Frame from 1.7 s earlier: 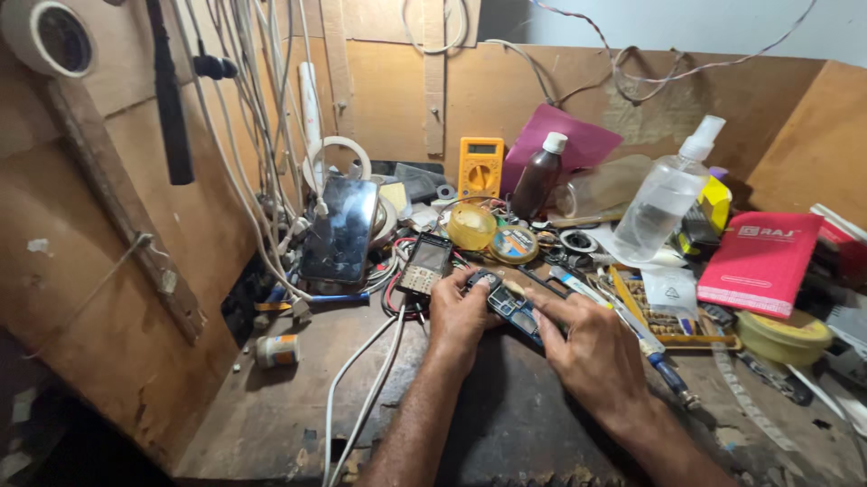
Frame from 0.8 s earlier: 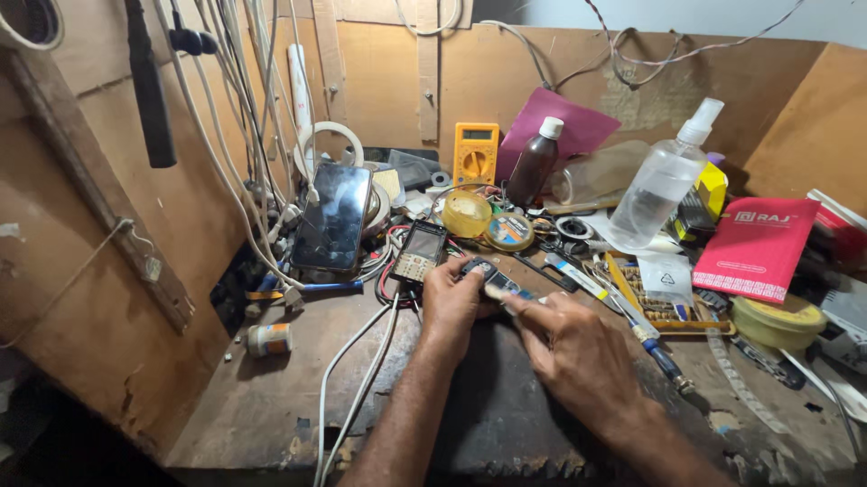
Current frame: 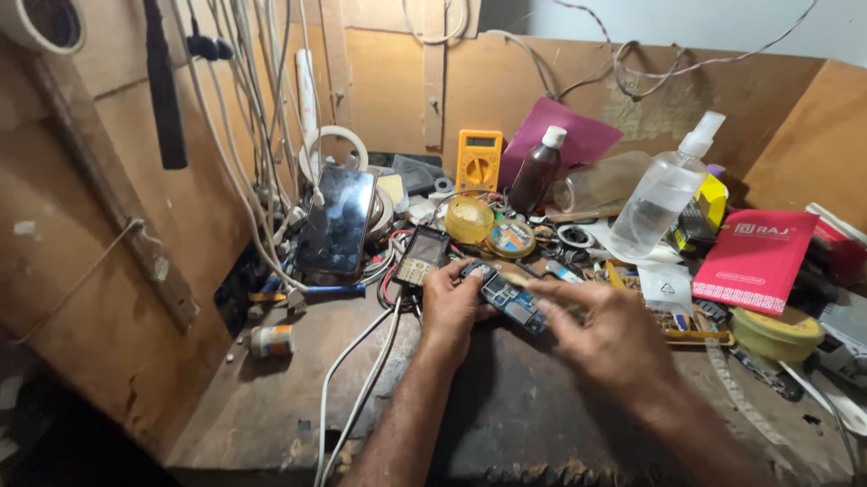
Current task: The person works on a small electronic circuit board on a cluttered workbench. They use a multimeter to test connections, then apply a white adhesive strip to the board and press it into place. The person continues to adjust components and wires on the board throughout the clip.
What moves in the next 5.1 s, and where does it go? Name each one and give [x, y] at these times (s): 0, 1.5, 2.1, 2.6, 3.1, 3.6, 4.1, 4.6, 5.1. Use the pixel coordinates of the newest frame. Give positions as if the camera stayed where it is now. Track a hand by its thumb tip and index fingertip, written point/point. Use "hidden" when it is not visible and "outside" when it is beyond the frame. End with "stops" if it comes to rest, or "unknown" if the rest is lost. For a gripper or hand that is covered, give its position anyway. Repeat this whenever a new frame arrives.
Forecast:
blue phone circuit board: [509, 298] [507, 305] [500, 300] [500, 302] [512, 301] [510, 298] [501, 278] stops
white and green toothbrush: [545, 294] [544, 308] [520, 300] [529, 308] [569, 301] [547, 290] [550, 267] [551, 278] [547, 282]
left hand: [480, 272]/[487, 265] [483, 273]/[485, 263] [482, 273]/[484, 265] [481, 273]/[486, 266] [479, 263]/[481, 260] [489, 260]/[495, 262] [500, 294]/[499, 264] [501, 289]/[499, 266] [501, 283]/[494, 263]
right hand: [548, 315]/[537, 297] [534, 314]/[528, 287] [524, 313]/[518, 289] [528, 325]/[520, 299] [553, 300]/[566, 305] [530, 299]/[530, 306] [550, 272]/[540, 303] [552, 290]/[552, 292] [546, 293]/[546, 301]

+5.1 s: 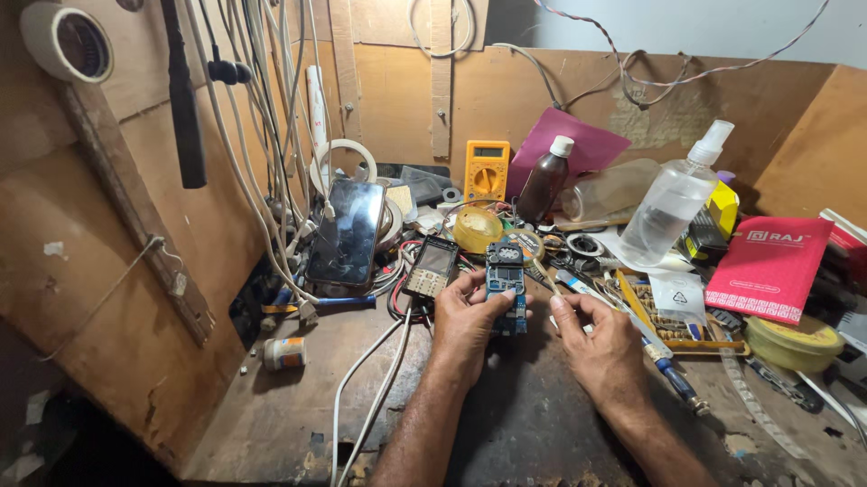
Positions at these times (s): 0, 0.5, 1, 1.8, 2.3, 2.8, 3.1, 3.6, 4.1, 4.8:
blue phone circuit board: [507, 285] [505, 286] [507, 293] [509, 295] stops
white and green toothbrush: [557, 292] [559, 295] [561, 302] [555, 310] [555, 309] [528, 305] [529, 301] [523, 314] [537, 307] [523, 305]
left hand: [511, 293]/[503, 272] [506, 289]/[502, 273] [502, 306]/[511, 280] [506, 309]/[513, 281] [507, 313]/[513, 284] [508, 313]/[518, 288] stops
right hand: [555, 303]/[556, 311] [555, 305]/[557, 311] [563, 309]/[563, 301] [555, 316]/[556, 300] [548, 313]/[546, 294] [532, 323]/[520, 291] [534, 321]/[526, 294] [531, 333]/[518, 307] [536, 317]/[532, 293] [528, 317]/[518, 294]

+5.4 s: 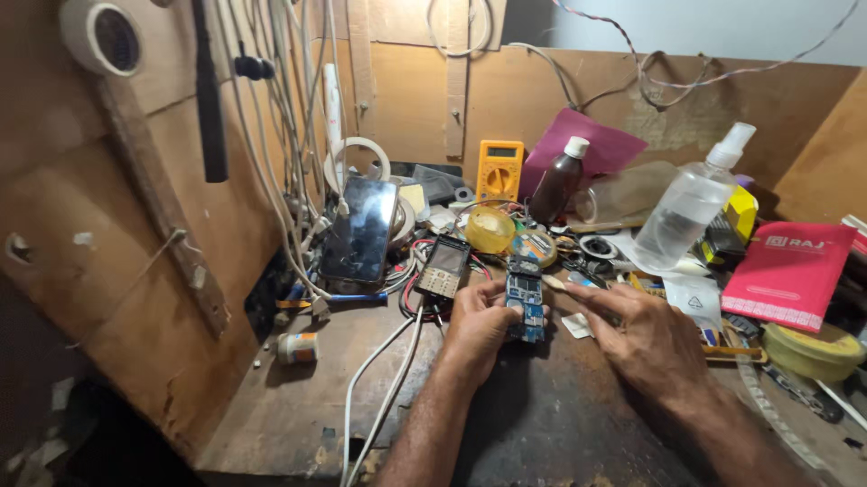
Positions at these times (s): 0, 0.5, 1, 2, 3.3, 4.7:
blue phone circuit board: [524, 300] [518, 295] [520, 291] [519, 295] [533, 335] [533, 335]
white and green toothbrush: [577, 296] [592, 296] [556, 300] [624, 316] [614, 331] [619, 332]
solder wire spool with blue and orange label: [534, 248] [534, 248] [534, 248] [534, 248] [534, 248] [553, 240]
left hand: [519, 314]/[529, 288] [513, 313]/[526, 283] [515, 305]/[522, 274] [508, 301]/[518, 279] [477, 273]/[457, 264] [547, 262]/[534, 241]
right hand: [578, 312]/[567, 285] [596, 308]/[590, 282] [561, 326]/[557, 292] [625, 332]/[630, 308] [606, 336]/[621, 315] [605, 332]/[624, 305]

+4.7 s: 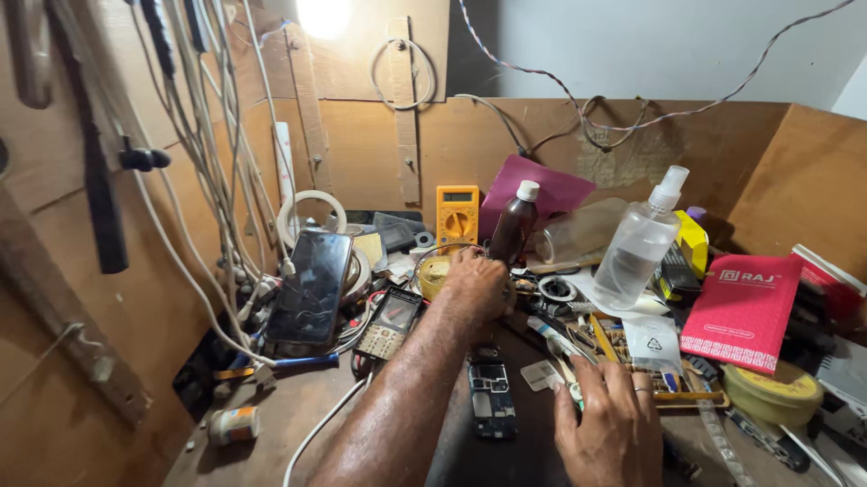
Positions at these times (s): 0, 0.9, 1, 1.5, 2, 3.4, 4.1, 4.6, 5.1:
solder wire spool with blue and orange label: [505, 291] [497, 241] [484, 232] [450, 260] [453, 265] [462, 262] [681, 322] [665, 329] [665, 329]
round yellow plastic container: [435, 276] [435, 276] [435, 276] [435, 276] [435, 276] [459, 277] [676, 340] [659, 354] [659, 354]
black phone front housing with keypad: [389, 325] [389, 325] [389, 325] [389, 325] [389, 325] [389, 325] [389, 325] [389, 325] [527, 320]
left hand: [506, 310]/[492, 288] [508, 248]/[482, 218] [489, 241]/[463, 213] [456, 275]/[438, 242] [460, 278]/[462, 249] [471, 279]/[467, 257] [696, 346]/[659, 302] [570, 305]/[566, 265] [409, 336]/[397, 312]

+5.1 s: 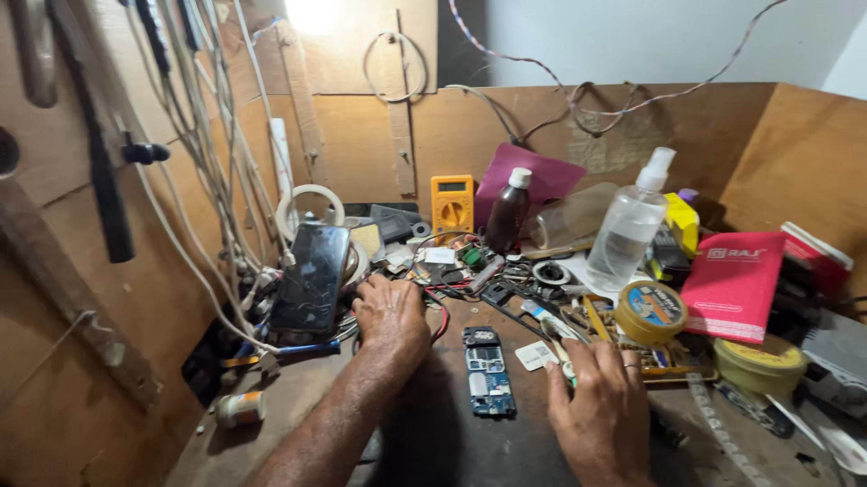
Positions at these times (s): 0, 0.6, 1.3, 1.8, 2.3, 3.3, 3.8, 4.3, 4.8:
blue phone circuit board: [488, 372] [488, 372] [488, 372] [488, 372] [455, 360] [421, 367] stops
black phone front housing with keypad: [517, 302] [682, 288] [642, 301] stops
red multimeter probe: [409, 331] [409, 331] [375, 324] [373, 292] [370, 260] [432, 305] [449, 284] [424, 331] [412, 366]
black multimeter probe: [391, 350] [391, 350] hidden hidden [356, 265] [374, 290] [390, 291] [396, 289] [406, 302]
left hand: [408, 320]/[397, 298] [675, 309]/[649, 281] [442, 332]/[419, 292] [403, 306]/[379, 285] [396, 263]/[401, 267] [389, 287]/[412, 283] [407, 299]/[412, 296] [411, 293]/[439, 311] [403, 301]/[433, 320]
right hand: [550, 365]/[570, 343] [554, 372]/[569, 337] [549, 364]/[564, 338] [474, 415]/[496, 360] [455, 382]/[475, 342] [464, 331]/[462, 315] [475, 309]/[472, 296] [436, 306]/[431, 305] [443, 292]/[437, 303]

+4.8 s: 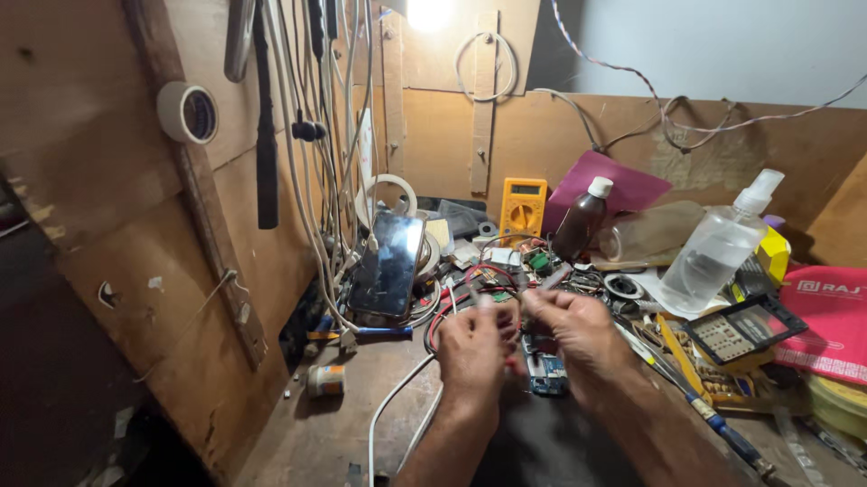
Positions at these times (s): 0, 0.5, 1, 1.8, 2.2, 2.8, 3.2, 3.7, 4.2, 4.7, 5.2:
blue phone circuit board: [545, 365] [545, 365] [545, 365] [545, 365] [545, 365] [545, 365] [545, 365] [545, 365] [545, 365] [540, 346] [542, 352]
red multimeter probe: [511, 360] [500, 284] [544, 294] [524, 339] [532, 254] [521, 314] [537, 247] [567, 267] [581, 301] [588, 296] [577, 313]
black multimeter probe: [522, 296] [504, 314] [468, 350] [522, 291] [520, 313] [516, 349] [473, 319] [464, 299] [466, 300] [475, 304] [476, 313]
left hand: [487, 296]/[515, 319] [481, 295]/[505, 323] [439, 285]/[469, 298] [485, 296]/[514, 327] [466, 292]/[509, 319] [486, 295]/[522, 314] [495, 306]/[504, 298] [485, 302]/[484, 297] [487, 301]/[490, 301] [501, 312]/[501, 306] [500, 322]/[497, 321]
right hand: [528, 292]/[519, 302] [520, 303]/[505, 306] [545, 264]/[532, 272] [506, 297]/[500, 314] [534, 273]/[514, 254] [519, 265]/[522, 285] [525, 248]/[524, 242] [557, 282]/[553, 276] [572, 312]/[570, 323] [567, 321]/[567, 314] [556, 336]/[551, 327]

